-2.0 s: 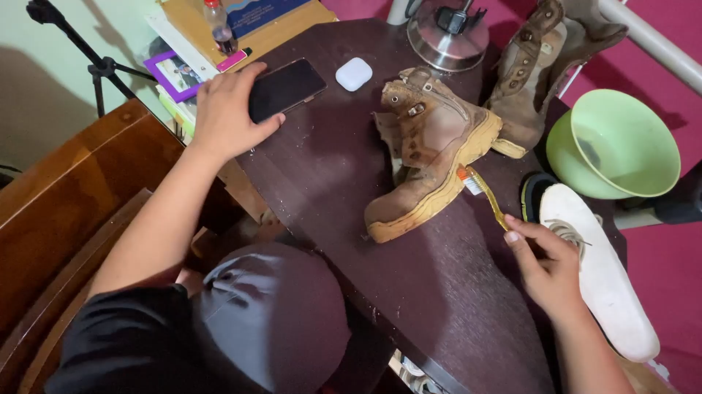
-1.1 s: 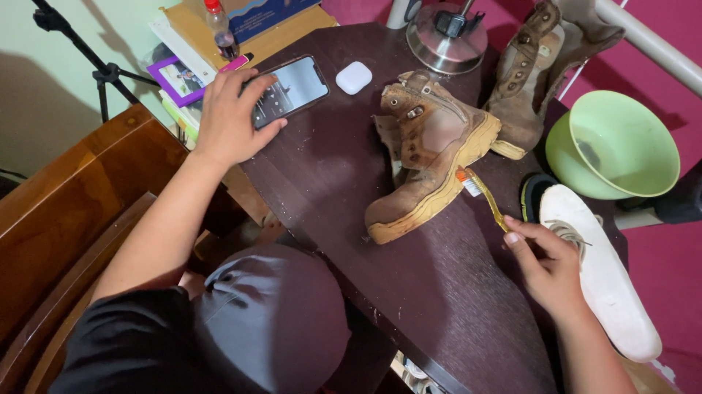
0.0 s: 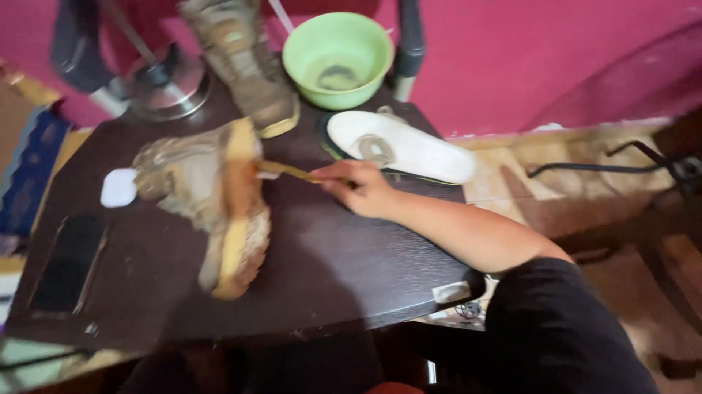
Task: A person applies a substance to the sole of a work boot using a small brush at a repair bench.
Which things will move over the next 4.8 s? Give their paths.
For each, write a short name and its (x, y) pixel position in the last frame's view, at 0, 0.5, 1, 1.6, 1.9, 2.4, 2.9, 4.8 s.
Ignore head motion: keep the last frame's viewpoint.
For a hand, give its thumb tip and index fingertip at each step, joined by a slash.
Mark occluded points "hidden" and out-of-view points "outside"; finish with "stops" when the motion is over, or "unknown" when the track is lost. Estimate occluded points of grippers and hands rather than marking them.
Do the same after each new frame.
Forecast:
brown work boot with tan sole: (214, 197) (214, 197) (192, 193) (204, 190) (202, 192) (197, 191) (191, 192) (195, 197)
yellow toothbrush: (291, 172) (270, 174) (258, 193) (264, 199) (270, 210) (270, 201) (275, 202) (264, 182)
left hand: (145, 389)/(139, 347) (235, 341)/(131, 314) (235, 282)/(170, 264) (235, 286)/(184, 265) (231, 289)/(181, 268) (226, 290)/(178, 269) (218, 298)/(163, 274) outside
right hand: (322, 180)/(312, 171) (308, 182)/(295, 172) (290, 192)/(272, 186) (300, 203)/(284, 203) (299, 213)/(290, 214) (294, 200)/(281, 202) (301, 199)/(291, 198) (295, 184)/(278, 181)

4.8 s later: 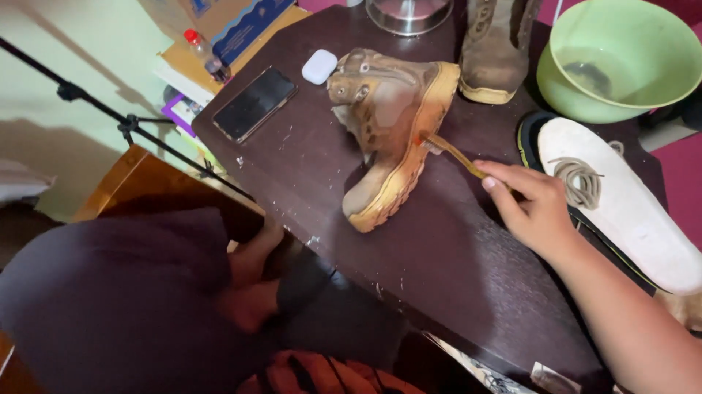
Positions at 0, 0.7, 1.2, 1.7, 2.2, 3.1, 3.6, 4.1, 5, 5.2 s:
brown work boot with tan sole: (395, 131) (384, 125) (397, 133) (394, 133) (392, 133) (376, 171) stops
yellow toothbrush: (461, 159) (450, 168) (460, 161) (463, 156) (460, 166) (450, 166) (449, 190) (441, 206) (441, 202) (453, 165)
left hand: outside (378, 223)/(346, 176) (392, 224)/(366, 180) (394, 230)/(364, 186) (392, 233)/(364, 188) (377, 268)/(348, 225) (376, 270)/(350, 226) stops
right hand: (487, 179)/(475, 166) (475, 182)/(457, 167) (467, 153)/(479, 161) (470, 161)/(482, 165) (469, 161)/(482, 167) (463, 167)/(473, 169) (458, 174)/(466, 178) (448, 193)/(459, 194) (449, 187)/(453, 186) (460, 163)/(467, 171)

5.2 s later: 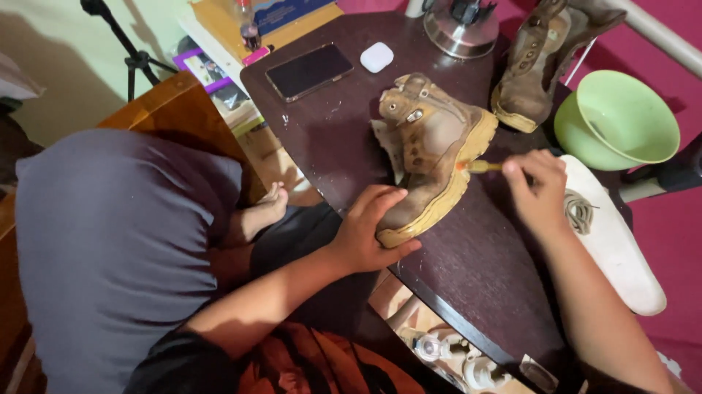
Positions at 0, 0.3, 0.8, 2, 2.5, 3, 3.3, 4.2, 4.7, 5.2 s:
yellow toothbrush: (491, 167) (489, 161) (485, 177) (492, 177) (490, 167) (490, 165) (486, 181) (487, 181) (500, 185) (492, 176)
left hand: (419, 242)/(405, 191) (419, 242)/(406, 191) (420, 241)/(406, 191) (420, 243)/(406, 191) (421, 243)/(405, 190) (421, 243)/(404, 190) (422, 246)/(406, 190) (433, 351)/(432, 348) (400, 383)/(390, 380) (427, 358)/(419, 353)
right hand: (501, 166)/(500, 176) (499, 163)/(499, 175) (496, 169)/(494, 178) (504, 174)/(503, 184) (498, 172)/(500, 189) (504, 166)/(505, 185) (502, 176)/(499, 191) (507, 163)/(508, 180) (521, 170)/(513, 182) (508, 172)/(506, 190)

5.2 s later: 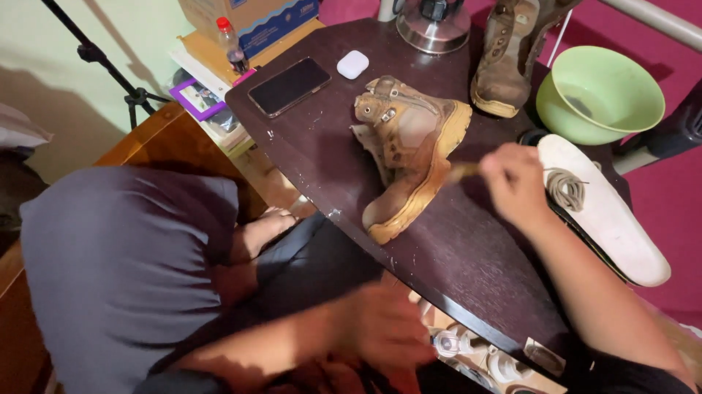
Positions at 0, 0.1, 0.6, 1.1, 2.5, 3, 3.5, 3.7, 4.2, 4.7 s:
yellow toothbrush: (472, 169) (467, 175) (453, 187) (454, 214) (474, 193) (456, 214) (460, 216) (473, 194) (484, 171) (450, 226)
left hand: (422, 353)/(415, 349) (422, 301)/(396, 277) (405, 239)/(385, 192) (415, 238)/(405, 195) (420, 242)/(415, 205) (418, 242)/(407, 203) (411, 240)/(403, 201) (414, 239)/(408, 203) stops
right hand: (485, 163)/(489, 180) (480, 162)/(486, 174) (469, 165)/(479, 174) (472, 187)/(486, 191) (487, 181)/(497, 188) (464, 199)/(479, 197) (470, 172)/(479, 189) (488, 162)/(498, 185) (498, 146)/(516, 174) (475, 180)/(500, 203)

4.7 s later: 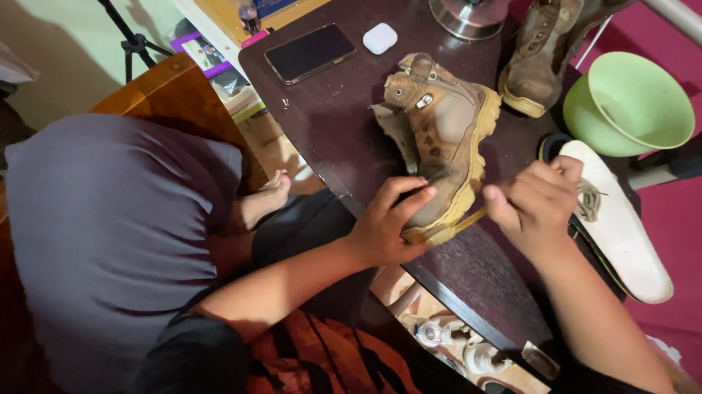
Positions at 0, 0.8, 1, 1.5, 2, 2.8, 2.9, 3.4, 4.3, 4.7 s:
brown work boot with tan sole: (442, 142) (444, 142) (448, 151) (446, 155) (441, 156) (443, 156) (443, 159) (441, 159) stops
yellow toothbrush: (469, 221) (506, 169) (504, 163) (502, 179) (485, 189) (504, 175) (487, 209) (502, 196) (495, 183) (504, 161)
left hand: (435, 234)/(432, 193) (435, 235)/(434, 192) (436, 244)/(434, 198) (432, 245)/(424, 201) (426, 245)/(418, 201) (426, 246)/(419, 205) (427, 251)/(422, 206) (429, 255)/(428, 204) (420, 247)/(418, 193) (422, 249)/(419, 198)
right hand: (504, 176)/(525, 203) (519, 148)/(529, 177) (516, 146)/(523, 172) (521, 148)/(527, 175) (505, 159)/(511, 185) (527, 160)/(540, 192) (508, 180)/(528, 211) (533, 175)/(546, 202) (508, 157)/(514, 178) (517, 148)/(523, 178)

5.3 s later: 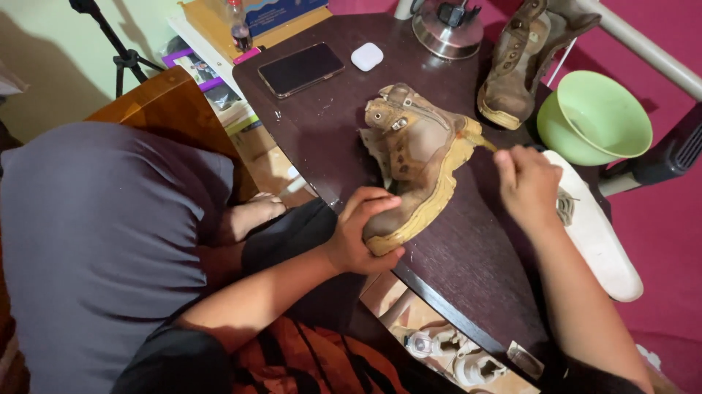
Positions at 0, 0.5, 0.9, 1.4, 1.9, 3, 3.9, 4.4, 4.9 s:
yellow toothbrush: (488, 146) (473, 162) (492, 149) (495, 146) (466, 185) (468, 181) (474, 177) (494, 160) (505, 150)
left hand: (408, 251)/(401, 201) (406, 250)/(398, 199) (392, 263)/(389, 209) (384, 278)/(374, 201) (385, 270)/(391, 191) (384, 257)/(390, 191) (383, 257)/(390, 190) (384, 259)/(391, 190) (384, 264)/(394, 191)
right hand: (498, 156)/(507, 175) (491, 161)/(495, 177) (501, 157)/(503, 172) (508, 149)/(512, 166) (483, 169)/(488, 184) (489, 168)/(494, 184) (505, 161)/(500, 182) (509, 155)/(510, 176) (517, 145)/(520, 167)

